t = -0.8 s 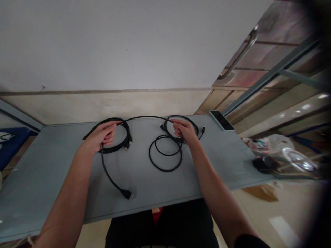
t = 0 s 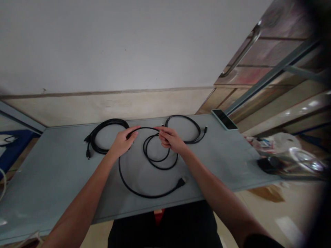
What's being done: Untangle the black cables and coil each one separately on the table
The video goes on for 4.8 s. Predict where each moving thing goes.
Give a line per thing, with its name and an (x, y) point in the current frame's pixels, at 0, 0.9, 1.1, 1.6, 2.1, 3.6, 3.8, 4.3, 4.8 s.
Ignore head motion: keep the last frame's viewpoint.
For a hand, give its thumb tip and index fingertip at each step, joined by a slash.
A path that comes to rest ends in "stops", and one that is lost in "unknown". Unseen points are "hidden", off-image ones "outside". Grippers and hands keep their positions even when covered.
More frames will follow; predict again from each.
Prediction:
black HDMI cable: (150, 128) (144, 127) (142, 124) (140, 126) (140, 128) (138, 124) (140, 124) (140, 117) (146, 126)
left hand: (138, 133)/(141, 128) (106, 129)/(109, 127) (108, 130)/(112, 128) (127, 134)/(130, 125) (131, 131)/(135, 125) (117, 124)/(120, 121) (113, 125)/(116, 123) (112, 133)/(115, 129) (137, 133)/(139, 127)
right hand: (159, 133)/(153, 129) (172, 129)/(168, 126) (168, 126)/(165, 125) (162, 131)/(156, 127) (156, 134)/(152, 135) (166, 125)/(168, 130) (173, 124)/(175, 128) (185, 120)/(180, 116) (167, 128)/(163, 126)

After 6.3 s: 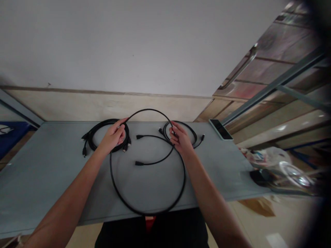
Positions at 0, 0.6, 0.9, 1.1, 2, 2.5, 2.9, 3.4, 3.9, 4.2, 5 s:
black HDMI cable: (147, 109) (136, 120) (139, 112) (141, 103) (147, 131) (150, 142) (148, 138) (148, 141) (144, 131) (145, 134) (139, 125)
left hand: (126, 126)/(127, 118) (84, 115)/(91, 114) (90, 115)/(92, 114) (101, 120)/(101, 118) (120, 134)/(124, 125) (140, 144)/(143, 139) (137, 138)/(139, 137) (140, 141)/(140, 141) (134, 135)/(133, 136) (138, 136)/(136, 136) (127, 129)/(126, 129)
right hand: (172, 128)/(171, 123) (185, 130)/(180, 127) (192, 130)/(190, 127) (191, 132)/(190, 131) (179, 147)/(176, 147) (163, 148)/(161, 148) (166, 142)/(163, 139) (160, 140)/(158, 141) (155, 143)/(154, 144) (155, 141)/(151, 140) (165, 136)/(164, 139)

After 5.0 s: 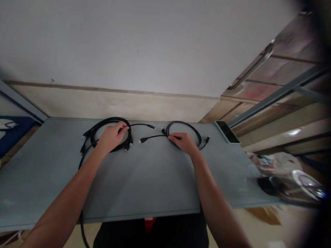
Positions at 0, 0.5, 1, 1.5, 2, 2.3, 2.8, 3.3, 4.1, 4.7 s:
black HDMI cable: (142, 125) (142, 123) (143, 128) (149, 133) (153, 122) (149, 108) (147, 109) (155, 132) (150, 141) (152, 136)
left hand: (129, 129)/(128, 128) (124, 125)/(128, 123) (133, 130)/(137, 128) (133, 137)/(136, 135) (130, 131)/(132, 133) (127, 127)/(128, 127) (127, 125)/(129, 126) (139, 131)/(142, 136) (145, 141)/(142, 145) (143, 139)/(140, 146)
right hand: (168, 137)/(167, 140) (175, 122)/(172, 122) (152, 135)/(147, 130) (186, 125)/(185, 128) (225, 110)/(220, 114) (195, 129)/(191, 132) (167, 129)/(163, 132) (180, 123)/(174, 127) (156, 140)/(153, 143) (156, 139)/(152, 134)

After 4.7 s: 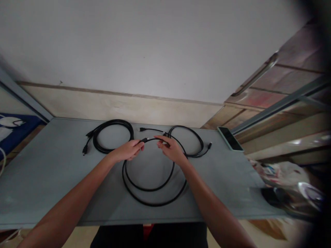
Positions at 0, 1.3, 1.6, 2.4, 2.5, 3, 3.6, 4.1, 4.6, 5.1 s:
black HDMI cable: (154, 139) (151, 143) (152, 137) (153, 135) (154, 136) (155, 134) (151, 135) (151, 137) (154, 131) (150, 132)
left hand: (145, 142)/(142, 149) (144, 142)/(143, 147) (143, 140)/(144, 144) (143, 141)/(144, 144) (144, 142)/(145, 145) (144, 139)/(145, 143) (138, 132)/(139, 138) (142, 137)/(138, 143) (140, 134)/(139, 136) (140, 134)/(136, 138)
right hand: (158, 143)/(154, 138) (157, 146)/(153, 146) (165, 136)/(163, 140) (165, 138)/(165, 139) (165, 140)/(167, 143) (172, 135)/(171, 134) (166, 138)/(163, 136) (164, 140)/(160, 141) (169, 134)/(166, 134) (164, 136)/(164, 140)

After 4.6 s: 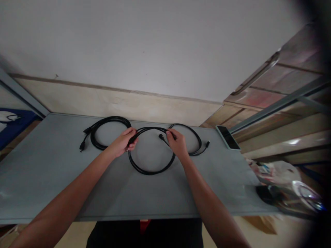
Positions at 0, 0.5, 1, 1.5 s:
black HDMI cable: (152, 128) (149, 129) (137, 119) (113, 118)
left hand: (138, 131)/(137, 133) (138, 131)/(134, 135) (122, 124)/(123, 120) (99, 120)/(100, 117)
right hand: (167, 132)/(164, 131) (162, 134)/(162, 138) (152, 129)/(151, 121) (129, 121)/(127, 117)

